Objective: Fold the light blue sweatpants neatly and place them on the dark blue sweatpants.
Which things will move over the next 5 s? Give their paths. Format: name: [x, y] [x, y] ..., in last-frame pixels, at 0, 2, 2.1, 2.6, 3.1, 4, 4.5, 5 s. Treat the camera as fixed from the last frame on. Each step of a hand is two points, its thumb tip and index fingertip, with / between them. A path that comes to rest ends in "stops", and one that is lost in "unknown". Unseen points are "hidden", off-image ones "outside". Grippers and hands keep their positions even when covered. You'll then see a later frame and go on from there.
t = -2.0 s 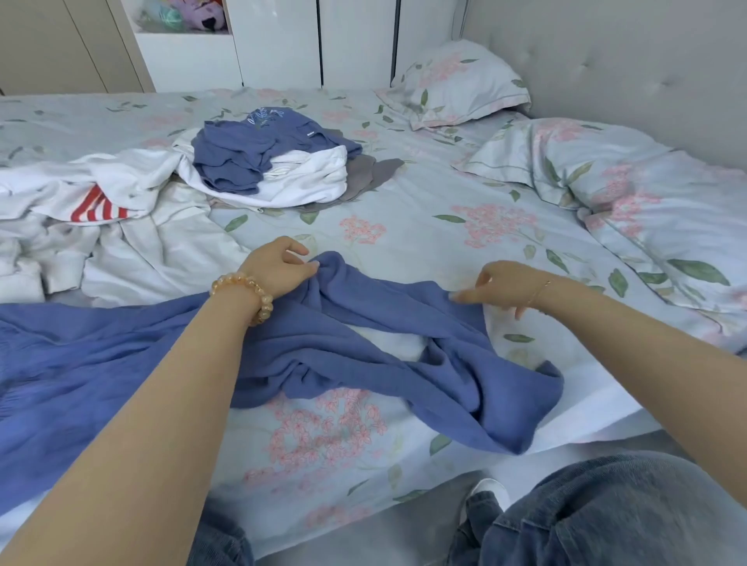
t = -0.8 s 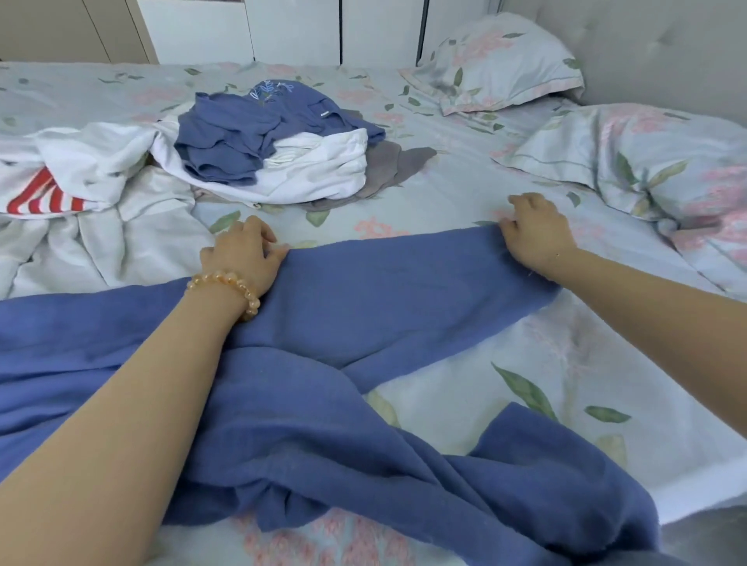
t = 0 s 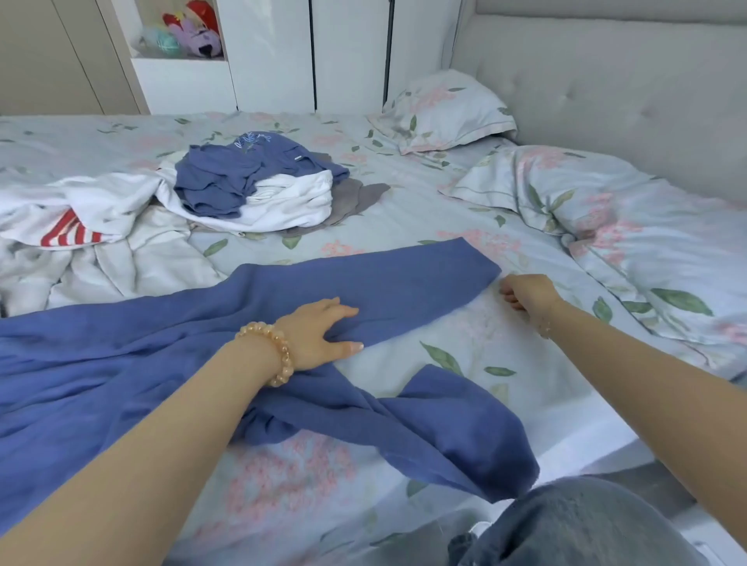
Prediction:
light blue sweatpants: [222, 327] [244, 377] [257, 371] [279, 362] [281, 330] [303, 333] [302, 354] [405, 316]
left hand: [363, 345]/[357, 308] [277, 300]/[265, 325] [271, 311]/[267, 325] [284, 311]/[275, 325] [290, 252]/[282, 269] [348, 283]/[341, 267] [374, 330]/[363, 297] [461, 254]/[449, 259]
right hand: [500, 285]/[503, 292] [506, 297]/[508, 307] [513, 312]/[503, 319] [463, 327]/[460, 323] [483, 231]/[478, 241] [436, 273]/[467, 283] [532, 311]/[528, 317] [533, 296]/[532, 298]

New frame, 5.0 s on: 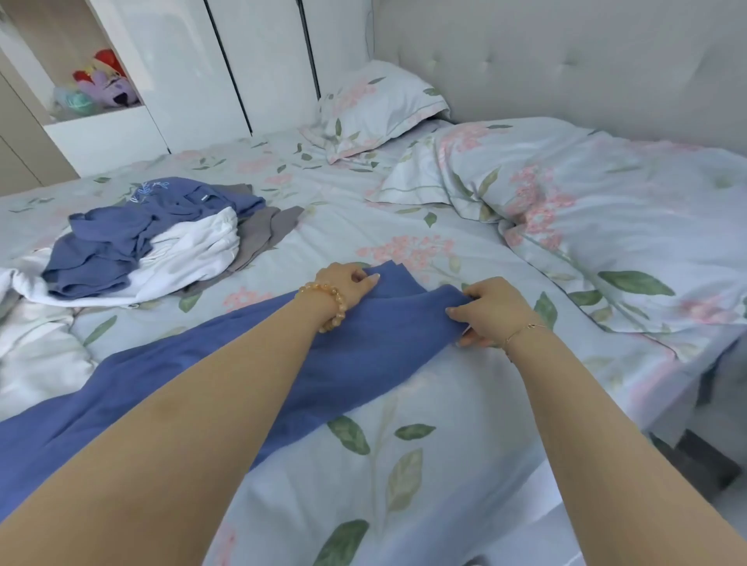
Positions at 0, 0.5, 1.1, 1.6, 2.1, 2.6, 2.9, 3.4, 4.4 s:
light blue sweatpants: [298, 379] [303, 380] [282, 380] [314, 400] [158, 444] [158, 444] [24, 513] outside [13, 519]
left hand: [376, 276]/[368, 282] [368, 250]/[361, 248] [383, 230]/[374, 235] [396, 273]/[394, 261] [202, 367]/[203, 315] outside outside outside outside
right hand: [456, 314]/[456, 317] [434, 322]/[437, 331] [397, 282]/[398, 280] [444, 304]/[456, 298] [318, 355]/[327, 304] outside outside outside outside

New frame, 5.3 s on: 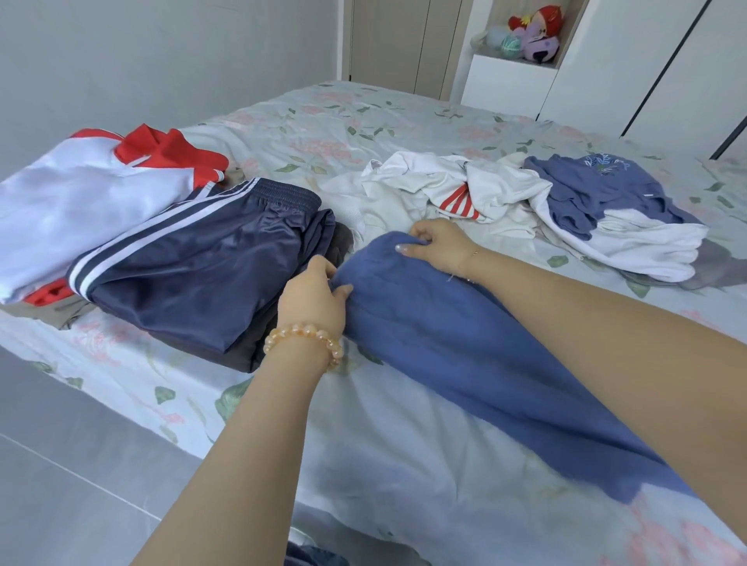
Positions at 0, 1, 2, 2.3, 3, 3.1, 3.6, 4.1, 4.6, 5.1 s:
light blue sweatpants: [537, 391] [636, 389] [661, 421] [691, 429] [633, 421] [640, 419] [617, 406] [605, 393] [595, 358] [651, 400]
left hand: [345, 282]/[333, 278] [623, 431]/[594, 428] [632, 563]/[631, 536] outside/[687, 536] [658, 348]/[647, 347] [656, 346]/[653, 348] [652, 316]/[643, 317] [644, 311]/[627, 307] [714, 405]/[702, 365] outside/[674, 529]
right hand: [398, 248]/[407, 251] [731, 460]/[725, 470] outside outside outside outside outside outside outside outside

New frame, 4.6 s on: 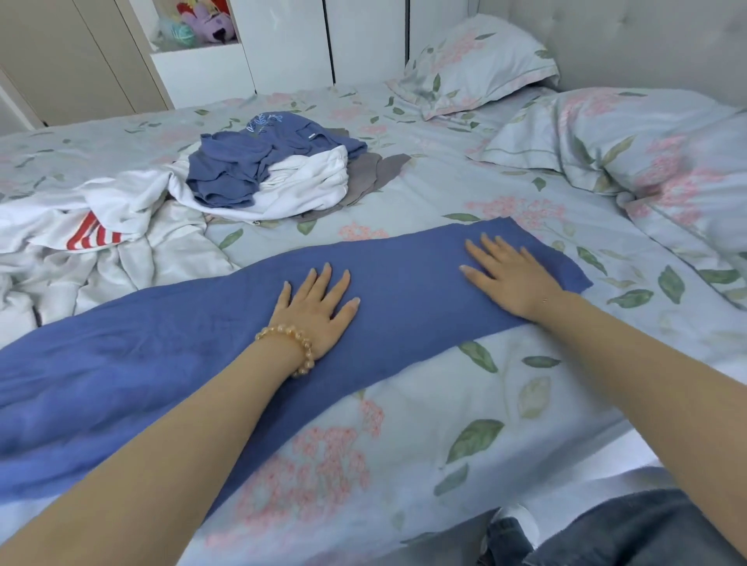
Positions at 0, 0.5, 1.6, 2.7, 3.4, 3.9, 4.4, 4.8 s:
light blue sweatpants: [251, 321] [250, 347] [193, 350] [155, 364] [97, 372] [105, 373] [66, 373] outside
left hand: [353, 302]/[346, 272] [239, 553]/[266, 458] [117, 349]/[134, 337] [98, 341]/[91, 364] outside outside [151, 395]/[155, 350] outside
right hand: [465, 270]/[468, 243] [528, 271]/[548, 282] [365, 190]/[356, 188] [233, 346]/[234, 308] [159, 395]/[164, 334] [226, 307]/[235, 293] [206, 323]/[200, 324] outside

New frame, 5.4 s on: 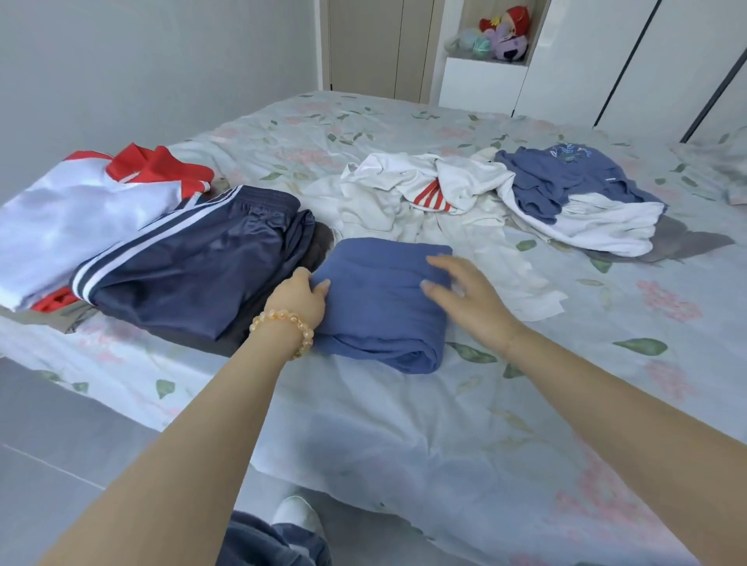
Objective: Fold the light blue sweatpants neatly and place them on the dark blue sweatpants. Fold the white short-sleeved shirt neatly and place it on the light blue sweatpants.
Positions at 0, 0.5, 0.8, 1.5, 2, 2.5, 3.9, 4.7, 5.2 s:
light blue sweatpants: [379, 303] [373, 303] [374, 301] [211, 250] [203, 245] [229, 236] stops
white short-sleeved shirt: [484, 247] [484, 247] [484, 247] [484, 247] [484, 247] [484, 247] [484, 247] [512, 250] [563, 286]
left hand: [324, 279]/[310, 289] [334, 282]/[303, 301] [344, 270]/[345, 282] [137, 241]/[70, 250] [221, 276]/[179, 311] [149, 232]/[130, 280] [496, 316]/[477, 265] [511, 289]/[497, 300] [623, 368]/[597, 381]
right hand: [425, 282]/[427, 257] [436, 292]/[433, 288] [405, 278]/[395, 276] [256, 237]/[263, 233] [277, 212]/[280, 218] [284, 199]/[295, 190] [571, 349]/[575, 303] [627, 301]/[594, 315] [564, 318]/[555, 307]

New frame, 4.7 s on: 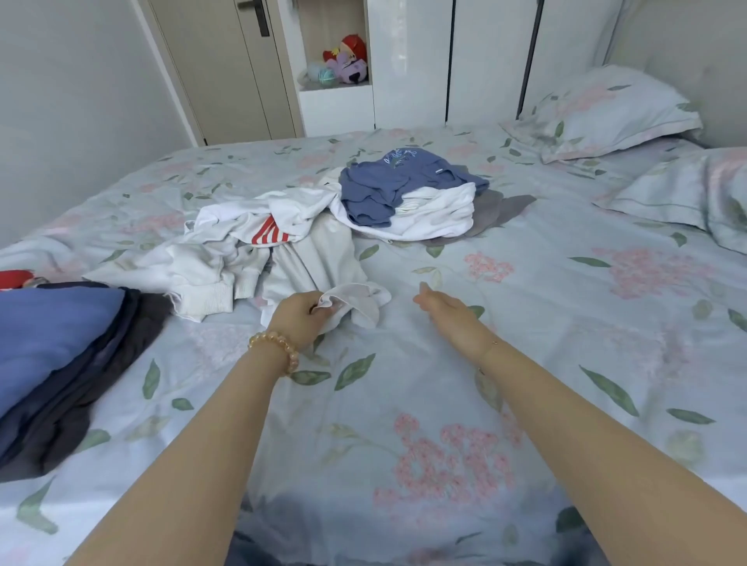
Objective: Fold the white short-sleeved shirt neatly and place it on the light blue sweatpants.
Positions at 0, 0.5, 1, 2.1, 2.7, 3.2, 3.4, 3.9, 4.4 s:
white short-sleeved shirt: [321, 268] [354, 288] [384, 363] [436, 425] [407, 409] [437, 407] [433, 426] [426, 427] [435, 421]
left hand: [334, 302]/[315, 319] [394, 353]/[386, 371] [360, 262]/[336, 281] [383, 330]/[350, 313] [356, 329]/[345, 330] [304, 312]/[285, 295] [358, 356]/[363, 338] [305, 366]/[325, 350] [308, 390]/[319, 368]
right hand: [420, 285]/[414, 302] [375, 316]/[372, 308] [413, 387]/[422, 410] [475, 457]/[453, 451] [420, 357]/[410, 332] [517, 351]/[507, 351] [535, 399]/[519, 409] [435, 361]/[434, 371] [403, 344]/[416, 367]

